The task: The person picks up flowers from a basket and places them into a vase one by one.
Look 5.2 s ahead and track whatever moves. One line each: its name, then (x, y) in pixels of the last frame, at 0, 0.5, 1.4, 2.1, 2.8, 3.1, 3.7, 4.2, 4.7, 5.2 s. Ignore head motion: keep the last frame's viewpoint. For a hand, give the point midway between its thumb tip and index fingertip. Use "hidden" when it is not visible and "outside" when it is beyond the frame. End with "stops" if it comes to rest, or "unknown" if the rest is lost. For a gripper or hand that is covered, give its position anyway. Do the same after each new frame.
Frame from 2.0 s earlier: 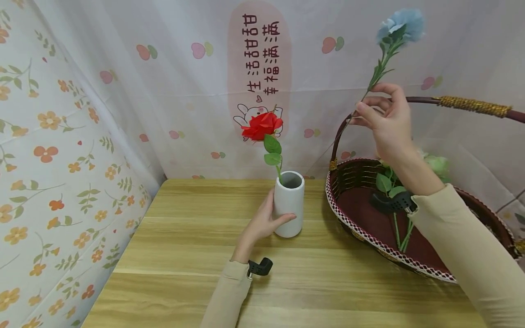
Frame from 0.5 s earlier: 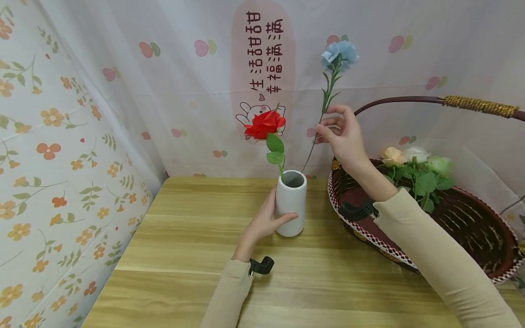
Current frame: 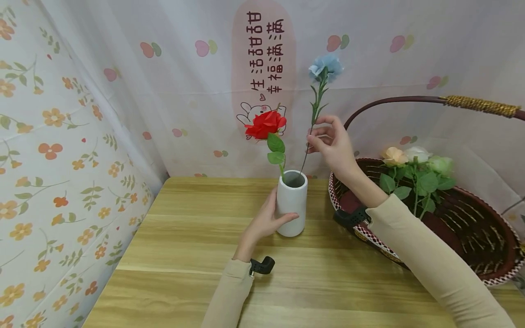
blue carnation: (317, 104) (309, 115) (298, 123) (292, 130) (287, 135) stops
right hand: (315, 129) (309, 139) (300, 148) (296, 155) (292, 164) (291, 166) (290, 169) (294, 168) (305, 168) (318, 171)

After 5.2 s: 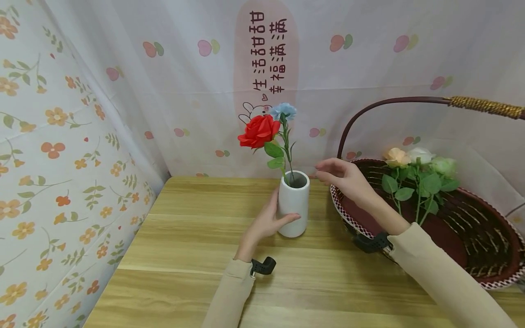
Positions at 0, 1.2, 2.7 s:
right hand: (320, 172) (389, 161) (442, 181)

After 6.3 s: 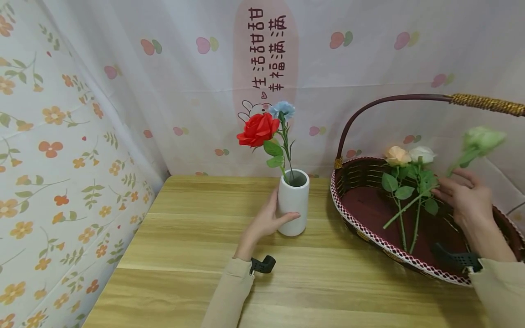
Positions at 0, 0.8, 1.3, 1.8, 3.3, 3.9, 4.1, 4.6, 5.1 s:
pale green rose: (452, 170) (430, 161) (412, 160) (396, 159) (370, 110) (371, 95) (368, 95) (351, 106) (346, 111)
right hand: (448, 173) (430, 163) (411, 164) (395, 166) (366, 120) (364, 107) (360, 108) (347, 116) (342, 121)

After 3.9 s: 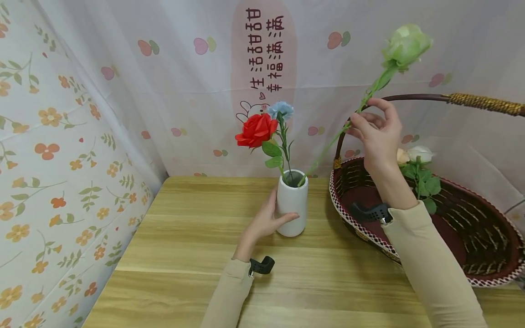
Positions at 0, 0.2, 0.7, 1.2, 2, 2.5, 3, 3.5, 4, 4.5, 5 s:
pale green rose: (369, 95) (366, 96) (349, 106) (344, 111) (331, 120) (322, 127) (312, 133) (306, 139) (303, 141) (299, 146) (297, 149)
right hand: (362, 107) (358, 108) (345, 116) (340, 121) (329, 132) (321, 138) (311, 146) (306, 152) (302, 159) (298, 166) (297, 169)

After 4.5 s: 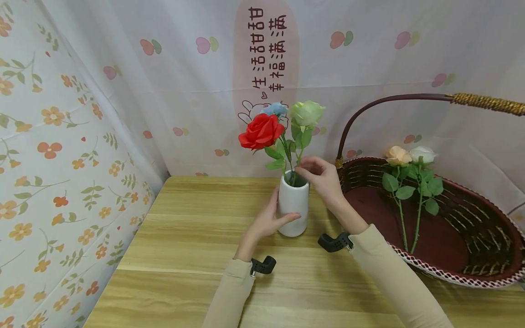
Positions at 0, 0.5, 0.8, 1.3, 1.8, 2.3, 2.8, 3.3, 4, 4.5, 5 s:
right hand: (300, 166) (299, 169) (299, 168) (302, 167) (303, 168) (311, 169) (324, 170) (342, 167) (383, 156) (406, 152) (423, 155)

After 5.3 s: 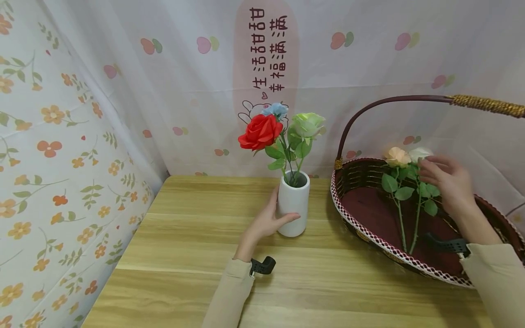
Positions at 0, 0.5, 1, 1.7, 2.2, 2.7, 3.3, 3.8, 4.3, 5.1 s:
white rose: (419, 186) (419, 186) (419, 186) (419, 186) (421, 187) (421, 187) (423, 186) (428, 180) (442, 171) (441, 157)
right hand: (429, 160) (433, 168) (432, 178) (432, 188) (430, 193) (428, 200) (429, 198) (431, 193) (439, 178) (436, 164)

